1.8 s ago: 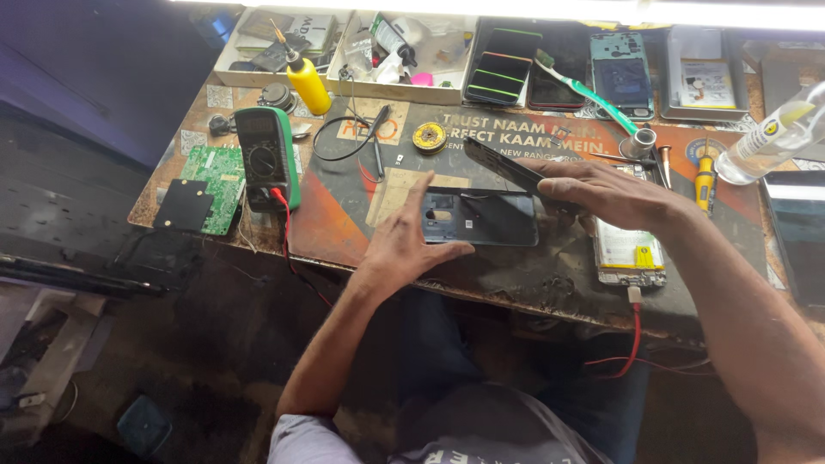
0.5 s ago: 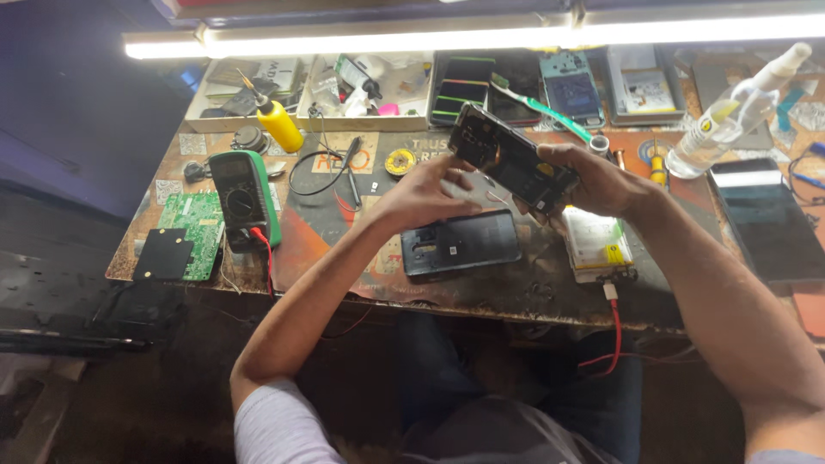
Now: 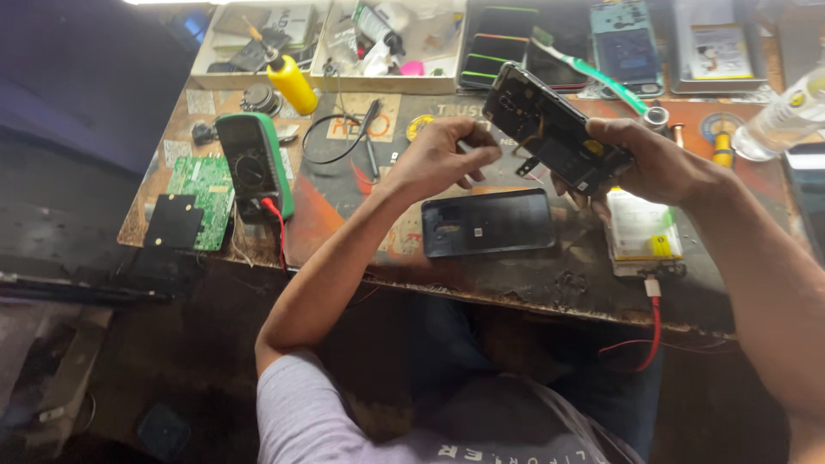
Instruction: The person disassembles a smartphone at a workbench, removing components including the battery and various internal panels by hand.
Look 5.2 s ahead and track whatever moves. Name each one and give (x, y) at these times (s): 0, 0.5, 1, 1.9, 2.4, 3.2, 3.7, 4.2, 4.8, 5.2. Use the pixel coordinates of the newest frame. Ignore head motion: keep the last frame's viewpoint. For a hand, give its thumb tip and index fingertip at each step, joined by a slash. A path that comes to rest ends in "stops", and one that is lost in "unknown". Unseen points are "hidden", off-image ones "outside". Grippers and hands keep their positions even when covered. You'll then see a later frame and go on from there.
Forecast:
black smartphone with exposed internals: (557, 129) (545, 129) (550, 127) (535, 158) (543, 159) (522, 149) (554, 138) (553, 133) (552, 132) (544, 134)
dark blue phone back cover: (487, 222) (487, 222) (487, 222) (487, 222) (487, 222) (487, 222) (487, 222) (475, 211) (458, 209) (455, 211)
left hand: (497, 158)/(497, 147) (506, 166)/(509, 159) (495, 159)/(505, 154) (492, 144)/(475, 117) (490, 138)/(491, 127) (484, 131)/(483, 131) (439, 267)/(417, 185) (429, 257)/(407, 188) (420, 256)/(391, 188) (416, 259)/(388, 193)
right hand: (595, 125)/(559, 167) (591, 127)/(542, 163) (597, 128)/(552, 168) (573, 147)/(543, 200) (598, 115)/(549, 153) (537, 165)/(511, 142) (558, 146)/(546, 125) (559, 143)/(556, 120) (557, 145)/(552, 118) (572, 149)/(545, 120)

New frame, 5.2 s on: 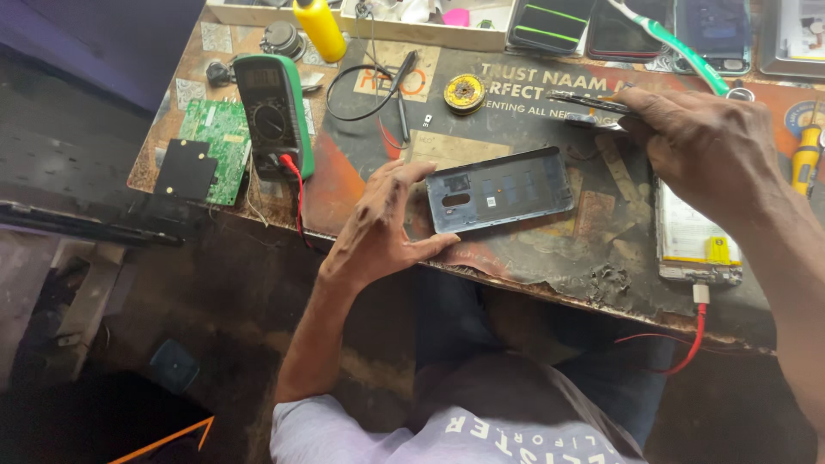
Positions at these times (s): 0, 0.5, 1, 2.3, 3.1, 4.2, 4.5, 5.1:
black smartphone with exposed internals: (617, 107) (627, 110) (627, 103) (604, 74) (512, 193) (513, 205) (519, 213) (552, 259)
dark blue phone back cover: (499, 189) (501, 191) (478, 183) (456, 170) stops
left hand: (450, 239)/(427, 164) (454, 239)/(436, 165) (430, 212)/(424, 169) (429, 218)/(405, 170) (454, 187)/(485, 182) (457, 180)/(481, 173) (469, 182)/(492, 185) (517, 188)/(548, 170)
right hand: (649, 127)/(623, 89) (633, 121)/(625, 91) (630, 119)/(629, 85) (621, 95)/(601, 70) (593, 207)/(587, 158) (582, 172)/(569, 141) (597, 167)/(590, 121) (558, 201)/(545, 146)

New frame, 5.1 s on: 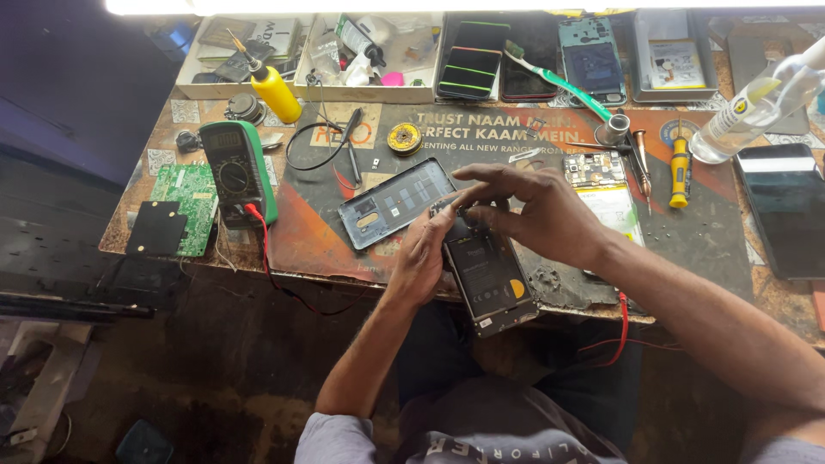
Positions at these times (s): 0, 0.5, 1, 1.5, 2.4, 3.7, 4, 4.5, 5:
black smartphone with exposed internals: (485, 267) (481, 265) (482, 265) (476, 263) (430, 265) (434, 337) (423, 346) (412, 351) (412, 349)
left hand: (445, 208)/(472, 193) (439, 205)/(468, 197) (443, 206)/(471, 197) (444, 208)/(463, 208) (392, 223)/(404, 220) (380, 381)/(383, 307) (376, 387)/(378, 305) (379, 344)/(372, 322) (388, 340)/(383, 319)
right hand: (475, 214)/(457, 170) (474, 219)/(463, 191) (473, 229)/(455, 196) (485, 254)/(449, 218) (489, 347)/(467, 313) (486, 358)/(496, 350) (474, 364)/(477, 355) (450, 373)/(453, 357) (471, 380)/(455, 358)

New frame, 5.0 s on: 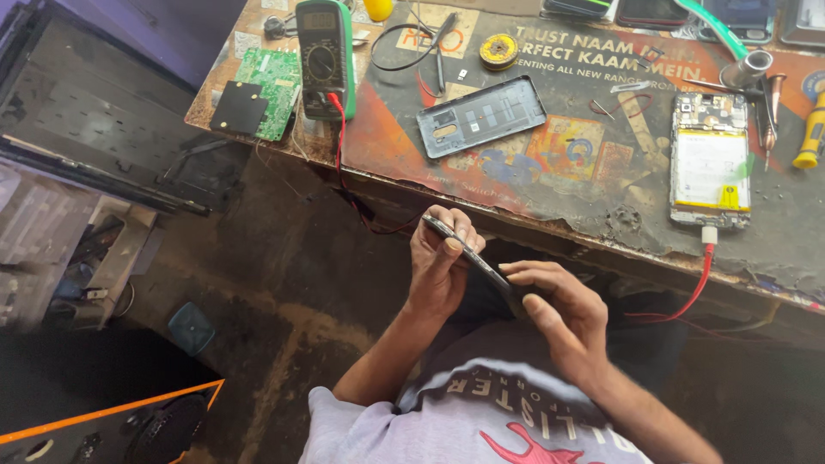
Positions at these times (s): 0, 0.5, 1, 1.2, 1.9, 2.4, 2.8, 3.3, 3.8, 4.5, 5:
black smartphone with exposed internals: (474, 260) (495, 270) (497, 276) (495, 277) (497, 280) stops
left hand: (455, 245)/(449, 230) (489, 257)/(472, 236) (493, 261)/(477, 241) (494, 262)/(478, 243) (496, 264)/(479, 242) (499, 261)/(485, 241) (500, 261)/(487, 245) (502, 259)/(487, 243) (506, 257)/(492, 241) stops
right hand: (529, 299)/(516, 277) (515, 281)/(507, 274) (513, 286)/(509, 280) (513, 288)/(509, 282) (516, 289)/(510, 282) (519, 289)/(513, 283) (520, 289)/(514, 283) stops

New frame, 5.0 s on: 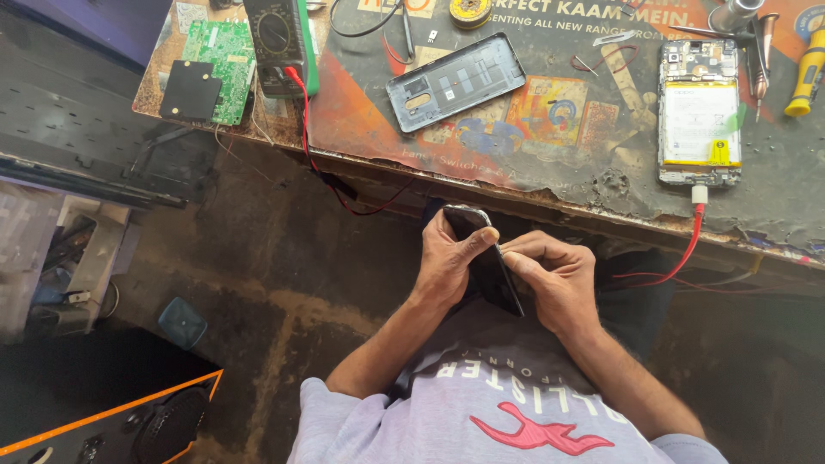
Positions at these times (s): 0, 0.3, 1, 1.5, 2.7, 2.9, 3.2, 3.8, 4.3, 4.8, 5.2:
black smartphone with exposed internals: (486, 260) (487, 259) (488, 258) (490, 259) (480, 260) (476, 257) (483, 258) (498, 261) (522, 264) (514, 285) (525, 287)
left hand: (489, 231)/(475, 216) (491, 232)/(475, 215) (494, 230)/(477, 212) (496, 229)/(478, 211) (468, 217)/(460, 207) (464, 212)/(455, 201) (486, 204)/(476, 190) (480, 228)/(466, 224) (518, 249)/(496, 227) (476, 253)/(488, 236) (487, 265)/(499, 240)
right hand: (511, 260)/(506, 256) (511, 259)/(507, 255) (513, 259)/(509, 253) (515, 259)/(510, 254) (523, 266)/(518, 261) (521, 266)/(515, 263) (529, 262)/(522, 261) (532, 271)/(526, 264) (541, 276)/(534, 267) outside (721, 236)/(710, 229)

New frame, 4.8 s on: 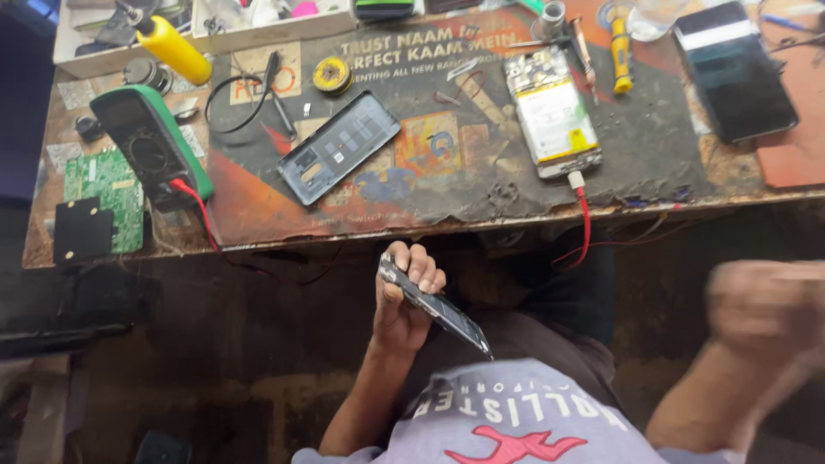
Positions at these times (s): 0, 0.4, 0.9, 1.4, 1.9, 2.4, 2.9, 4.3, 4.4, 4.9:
black smartphone with exposed internals: (436, 308) (443, 307) (432, 315) (443, 325) (434, 320) (442, 315) (440, 309) (366, 299) (365, 280) (374, 266)
opened phone with white and yellow battery: (552, 112) (552, 112) (552, 112) (552, 112) (581, 153) (575, 149) (563, 154) stops
red charging cable with white plug: (586, 219) (586, 219) (586, 219) (584, 192) (635, 223) (638, 221) (643, 230) (451, 290) (454, 278) (469, 258)
left hand: (389, 293)/(401, 270) (399, 301)/(410, 271) (393, 313)/(397, 281) (427, 318)/(417, 289) (425, 308)/(411, 283) (431, 307)/(418, 281) (428, 300)/(415, 277) (283, 323)/(311, 213) (297, 306)/(318, 209) (397, 280)/(384, 218)
right hand: (738, 287)/(709, 258) (580, 208)/(572, 204) (602, 142)/(611, 137) (584, 196)/(599, 196) (630, 223)/(636, 218) (623, 207)/(628, 206) (623, 216)/(628, 214) (441, 288)/(420, 284) (445, 274)/(423, 270) (453, 280)/(439, 264)

